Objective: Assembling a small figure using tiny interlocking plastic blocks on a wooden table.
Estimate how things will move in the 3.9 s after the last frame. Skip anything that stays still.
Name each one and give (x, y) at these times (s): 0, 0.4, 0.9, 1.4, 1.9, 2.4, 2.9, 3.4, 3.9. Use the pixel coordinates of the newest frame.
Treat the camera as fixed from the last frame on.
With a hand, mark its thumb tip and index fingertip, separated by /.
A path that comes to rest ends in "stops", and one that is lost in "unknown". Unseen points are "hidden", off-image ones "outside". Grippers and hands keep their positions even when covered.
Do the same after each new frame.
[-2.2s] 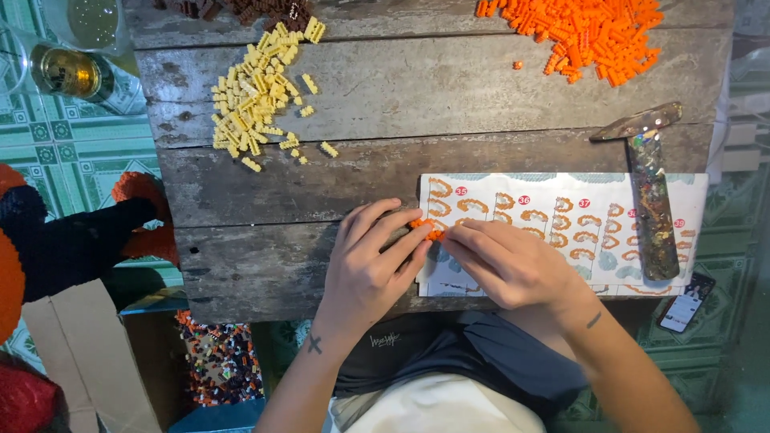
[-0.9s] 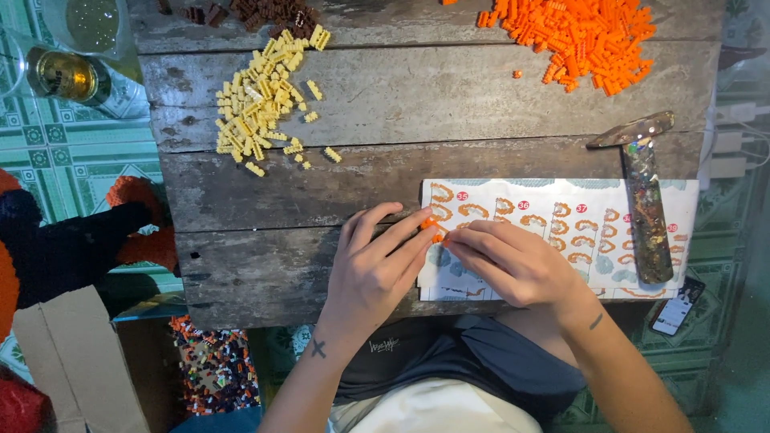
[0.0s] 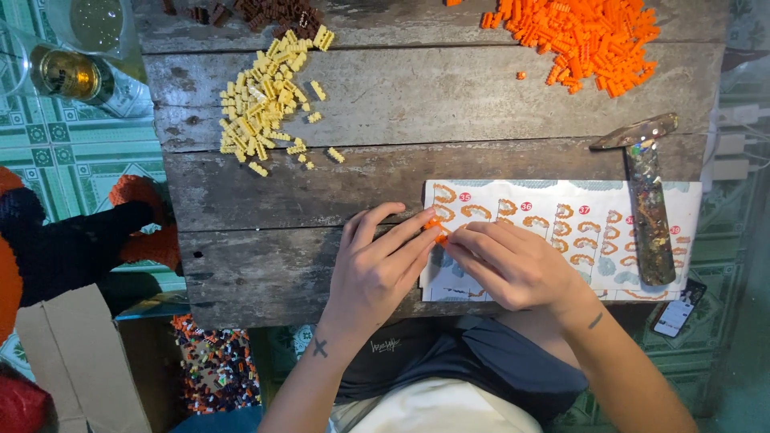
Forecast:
left hand: (428, 245)/(438, 230) (428, 249)/(440, 233) (441, 253)/(434, 237) (437, 252)/(431, 237) (434, 254)/(436, 244) (434, 256)/(441, 249) stops
right hand: (456, 249)/(449, 249) (456, 246)/(450, 246) (527, 90)/(528, 76) (494, 35)/(502, 28) (516, 247)/(507, 231) (481, 249)/(475, 242) (459, 252)/(457, 248) (455, 251)/(453, 247) (458, 254)/(450, 247)

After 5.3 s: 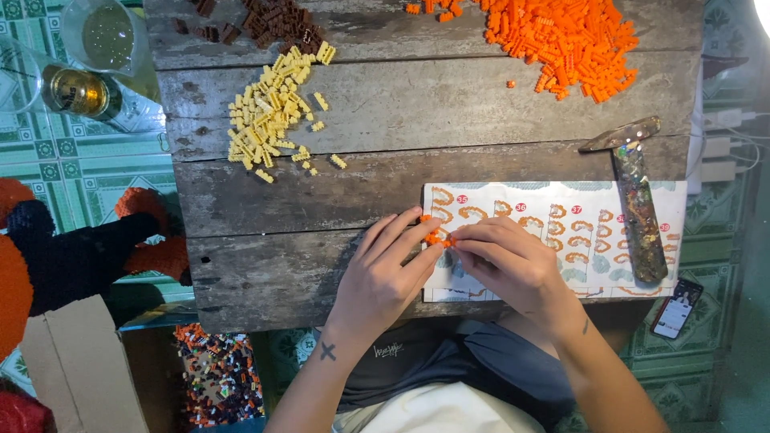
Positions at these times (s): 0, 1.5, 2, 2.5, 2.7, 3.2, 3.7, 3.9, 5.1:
tiny orange block: (510, 84) (510, 84) hidden hidden hidden (450, 238) (449, 238) hidden hidden
left hand: (433, 257)/(442, 246) (432, 252)/(437, 245) (432, 248)/(434, 233) (432, 252)/(438, 240) stops
right hand: (455, 245)/(452, 245) (514, 112)/(499, 98) (502, 132)/(497, 132) (494, 237)/(486, 227) (484, 237)/(482, 233) (456, 241)/(457, 241) (455, 244)/(457, 243) (458, 248)/(456, 245) (495, 209)/(494, 210)

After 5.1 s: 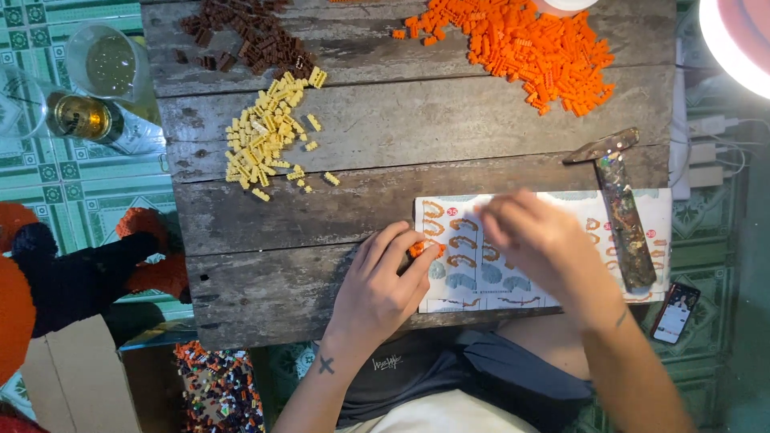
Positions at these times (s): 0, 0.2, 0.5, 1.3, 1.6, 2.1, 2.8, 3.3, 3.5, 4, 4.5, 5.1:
curved orange block assembly: (421, 249) (423, 248) (423, 247) (423, 248) (422, 249) (435, 260) (448, 260) stops
left hand: (421, 265)/(436, 249) (419, 265)/(438, 247) (420, 266)/(441, 249) (422, 266)/(440, 249) (423, 270)/(439, 251) (445, 275)/(447, 261) (499, 67)/(498, 65) (481, 87)/(483, 84) (451, 114)/(454, 115) (447, 122)/(453, 118) (445, 124)/(450, 125) (445, 122)/(448, 123)
right hand: (484, 219)/(484, 219) (491, 247)/(480, 235) (476, 246)/(469, 241) (455, 253)/(449, 248) (454, 258)/(448, 252) (460, 253)/(458, 246) (521, 74)/(526, 68) (510, 77)/(517, 75) (477, 119)/(480, 118) (469, 126)/(469, 120) (469, 126)/(471, 123) (467, 131)/(468, 126)

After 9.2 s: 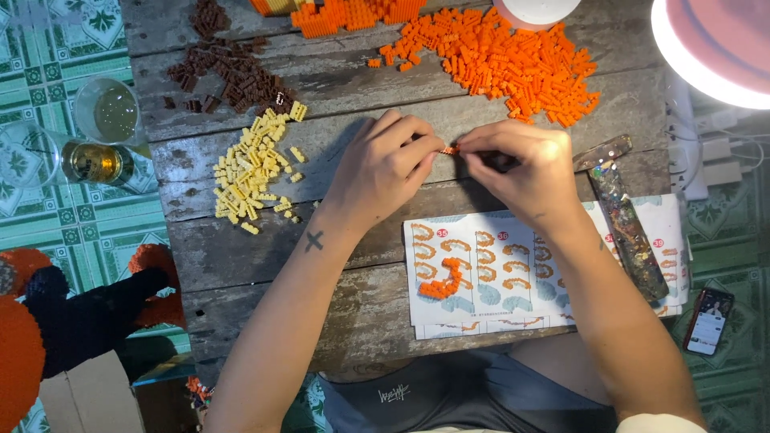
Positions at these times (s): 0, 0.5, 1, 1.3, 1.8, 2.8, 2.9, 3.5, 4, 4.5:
curved orange block assembly: (445, 285) (445, 285) (445, 285) (445, 285) (445, 285) (484, 221) (484, 221) (485, 220) (486, 226) (476, 229)
thin orange block strip: (450, 150) (450, 151) (449, 149) (448, 149) (447, 147) (472, 198) (472, 198) (474, 199) (477, 203) (477, 205)
left hand: (434, 147)/(437, 151) (433, 149)/(437, 152) (433, 149)/(438, 151) (434, 149)/(436, 155) (435, 154)/(442, 140) (468, 203)/(488, 190) (468, 204)/(488, 191) (470, 208)/(490, 195) (474, 214)/(496, 201) (478, 198)/(495, 184)
right hand: (463, 154)/(463, 153) (463, 155)/(463, 153) (465, 159)/(464, 157) (462, 160)/(462, 157) (471, 234)/(470, 217) (495, 217)/(502, 205) (494, 214)/(501, 204) (493, 214)/(504, 202) (492, 214)/(505, 204) (487, 217)/(492, 208)

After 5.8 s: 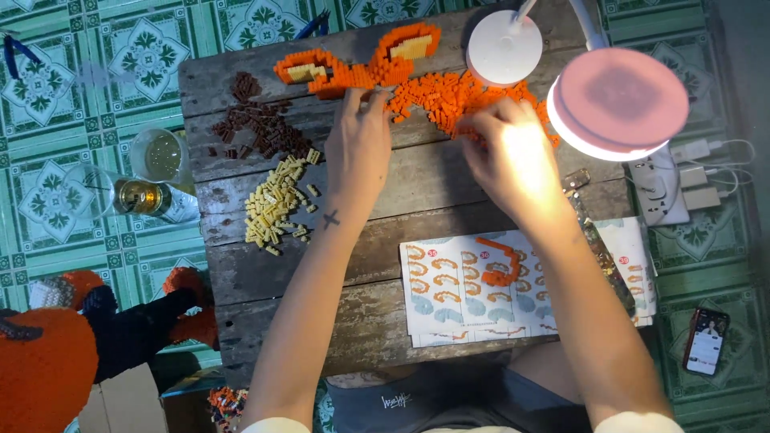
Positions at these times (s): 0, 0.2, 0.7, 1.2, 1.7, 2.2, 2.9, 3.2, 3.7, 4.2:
small orange block: hidden hidden hidden hidden (466, 127) (467, 133) (438, 165) (435, 165) (432, 171) (430, 170)
left hand: (383, 115)/(384, 102) (388, 110)/(386, 102) (381, 106)/(381, 104) (394, 115)/(392, 106) (413, 104)/(401, 109) (403, 117)/(406, 110) (412, 163)/(422, 154) (418, 166)/(417, 148) (421, 173)/(416, 158) (420, 173)/(416, 159)
right hand: (469, 139)/(465, 125) (434, 107)/(431, 91) (425, 100)/(423, 95) (422, 93)/(424, 91) (467, 132)/(459, 122) (460, 142)/(463, 129) (437, 175)/(435, 160) (439, 172)/(438, 158) (436, 177)/(435, 163) (435, 178)/(433, 165)

